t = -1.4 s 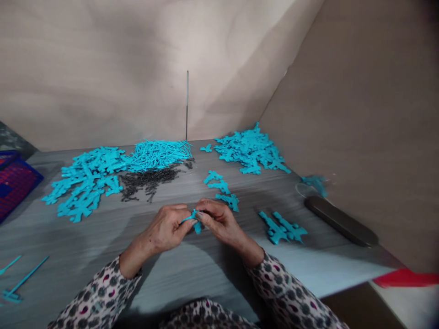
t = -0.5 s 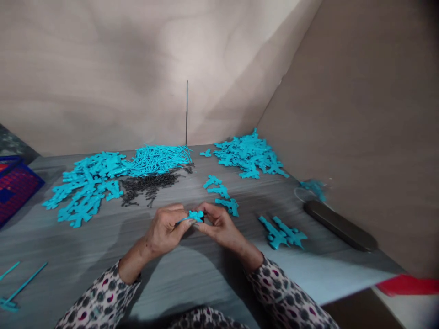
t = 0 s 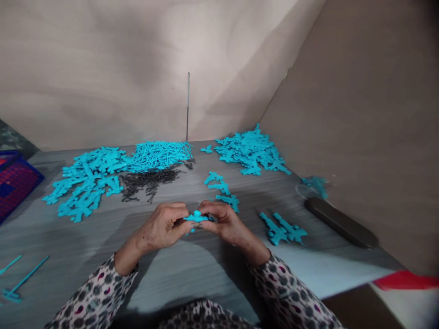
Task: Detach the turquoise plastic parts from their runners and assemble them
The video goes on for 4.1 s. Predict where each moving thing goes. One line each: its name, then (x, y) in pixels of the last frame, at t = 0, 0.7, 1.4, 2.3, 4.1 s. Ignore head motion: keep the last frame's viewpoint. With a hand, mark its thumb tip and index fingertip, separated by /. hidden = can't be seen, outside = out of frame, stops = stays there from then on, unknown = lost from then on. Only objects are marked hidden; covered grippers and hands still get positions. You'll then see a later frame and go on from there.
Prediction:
assembled turquoise toy gun: (196, 218) (198, 221) (200, 211) (194, 207) (301, 228)
left hand: (195, 221)/(185, 232) (199, 226)/(189, 237) (196, 215)/(192, 217) (189, 210)/(189, 211) (182, 206)/(185, 207)
right hand: (198, 225)/(196, 221) (204, 224)/(210, 234) (203, 217)/(200, 213) (200, 211)/(202, 218) (233, 204)/(230, 200)

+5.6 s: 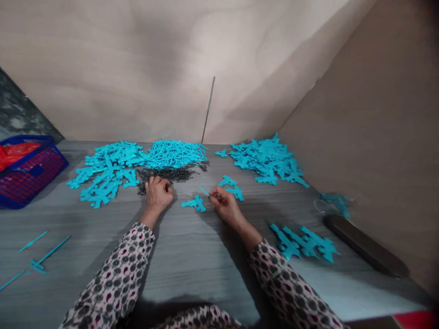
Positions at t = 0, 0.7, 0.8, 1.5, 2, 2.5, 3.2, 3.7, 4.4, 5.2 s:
thin turquoise plastic rod: (206, 193) (199, 187) (199, 189) (192, 190) (193, 191) (195, 191) (194, 193) (194, 193) (198, 183) (195, 184)
small dark metal spring: hidden hidden hidden (182, 189) (184, 190) (186, 190) (185, 190) (184, 190) (189, 189) (191, 193)
left hand: (167, 188)/(169, 187) (166, 192)/(170, 190) (167, 192)/(170, 190) (182, 190)/(184, 191) (182, 191)/(185, 192) (186, 192)/(185, 188) (186, 191)/(184, 187) (184, 191)/(181, 185) (189, 196)/(188, 186) (192, 192)/(192, 189)
right hand: (209, 198)/(210, 199) (204, 192)/(203, 191) (203, 192)/(202, 191) (201, 193)/(196, 192) (200, 193)/(196, 192) (202, 193)/(197, 194) (200, 195)/(198, 197) (200, 194)/(197, 196) (202, 192)/(199, 186) (193, 197)/(196, 201)

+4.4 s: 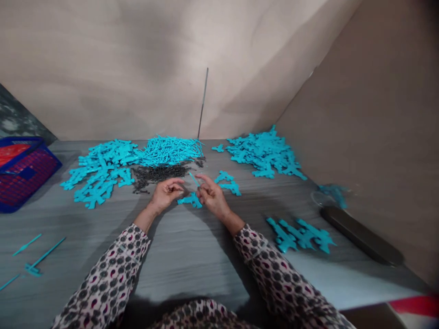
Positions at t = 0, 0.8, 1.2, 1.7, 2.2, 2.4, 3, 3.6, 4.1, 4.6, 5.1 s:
thin turquoise plastic rod: (194, 180) (191, 180) (190, 183) (191, 180) (197, 177) (195, 179) (198, 172) (195, 176) (196, 176) (194, 179) (193, 179)
small dark metal spring: (185, 186) (187, 191) (189, 191) (190, 189) (190, 188) (192, 189) (190, 185) (191, 188) (191, 189) (191, 190) (193, 193)
left hand: (184, 193)/(184, 184) (187, 189)/(188, 186) (190, 194)/(188, 185) (185, 192)/(189, 184) (187, 192)/(190, 184) (188, 192)/(190, 184) (191, 188)/(189, 175) (193, 189)/(193, 178) (192, 189)/(193, 182) (192, 192)/(190, 184) (195, 195)/(188, 191)
right hand: (198, 189)/(195, 183) (188, 195)/(192, 198) (191, 193)/(193, 200) (192, 191)/(194, 198) (193, 190)/(194, 196) (196, 188)/(198, 199) (195, 188)/(193, 189) (193, 189)/(195, 196) (194, 190)/(196, 196) (195, 189)/(198, 198) (196, 190)/(201, 199)

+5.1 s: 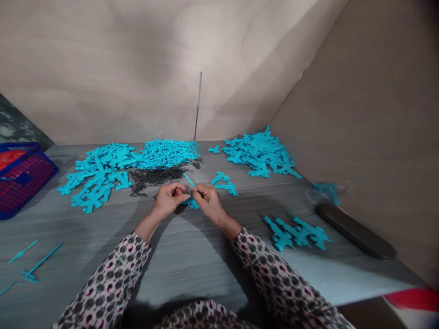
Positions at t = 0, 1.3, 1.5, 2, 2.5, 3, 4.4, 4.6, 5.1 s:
thin turquoise plastic rod: (189, 180) (192, 179) (189, 181) (181, 189) (179, 193) (182, 193) (191, 197) stops
small dark metal spring: (189, 194) (184, 186) (187, 189) (171, 182) (171, 185) (180, 192) hidden hidden hidden
left hand: (192, 196)/(185, 193) (179, 188)/(178, 182) (189, 191)/(186, 190) (172, 180)/(167, 182) (174, 182)/(171, 184) (183, 189)/(179, 192) (184, 199)/(188, 203) stops
right hand: (193, 191)/(198, 200) (193, 191)/(194, 199) (191, 193)/(193, 202) (190, 204)/(180, 207) (191, 208)/(180, 209) (192, 202)/(183, 199) (198, 198)/(194, 203) stops

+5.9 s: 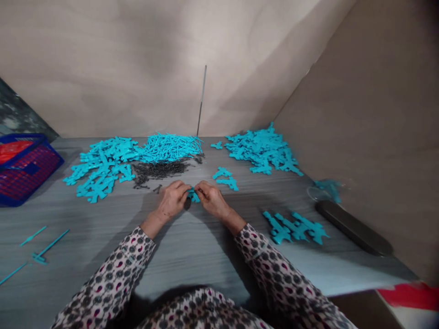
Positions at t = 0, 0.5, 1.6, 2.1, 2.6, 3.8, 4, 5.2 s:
left hand: (185, 192)/(190, 191) (181, 199)/(180, 194) (181, 196)/(181, 194) (180, 196)/(181, 195) (182, 190)/(183, 192) (185, 192)/(187, 194) stops
right hand: (198, 190)/(195, 195) (197, 189)/(196, 194) (199, 192)/(198, 197) (199, 193)/(198, 198) (200, 194)/(198, 198) (199, 193)/(195, 196) (201, 194)/(196, 197) (195, 201)/(189, 202)

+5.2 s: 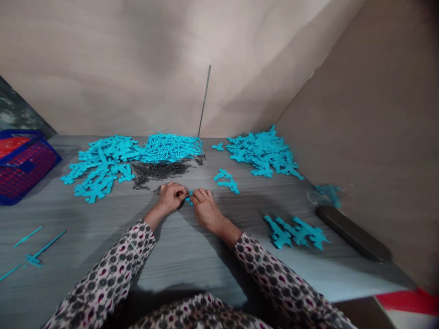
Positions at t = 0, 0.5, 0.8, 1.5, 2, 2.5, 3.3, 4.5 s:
turquoise toy gun half shell: (189, 197) (187, 197) (187, 197) (186, 197) (186, 197) (186, 197) (186, 197) (199, 203)
turquoise toy gun half shell: hidden hidden hidden (124, 175) (124, 175) (124, 175) (126, 171) (199, 198)
left hand: (186, 194)/(186, 198) (182, 194)/(184, 194) (182, 194)/(184, 196) (147, 188)/(147, 186) (167, 180)/(163, 184) (124, 181)/(125, 178) (130, 176)/(129, 174) (195, 201)/(195, 195)
right hand: (196, 203)/(189, 203) (195, 202)/(190, 203) (192, 203)/(186, 199) (191, 203)/(186, 197) (190, 203)/(187, 199) (191, 203)/(187, 201) (194, 200)/(188, 199) (207, 193)/(206, 191)

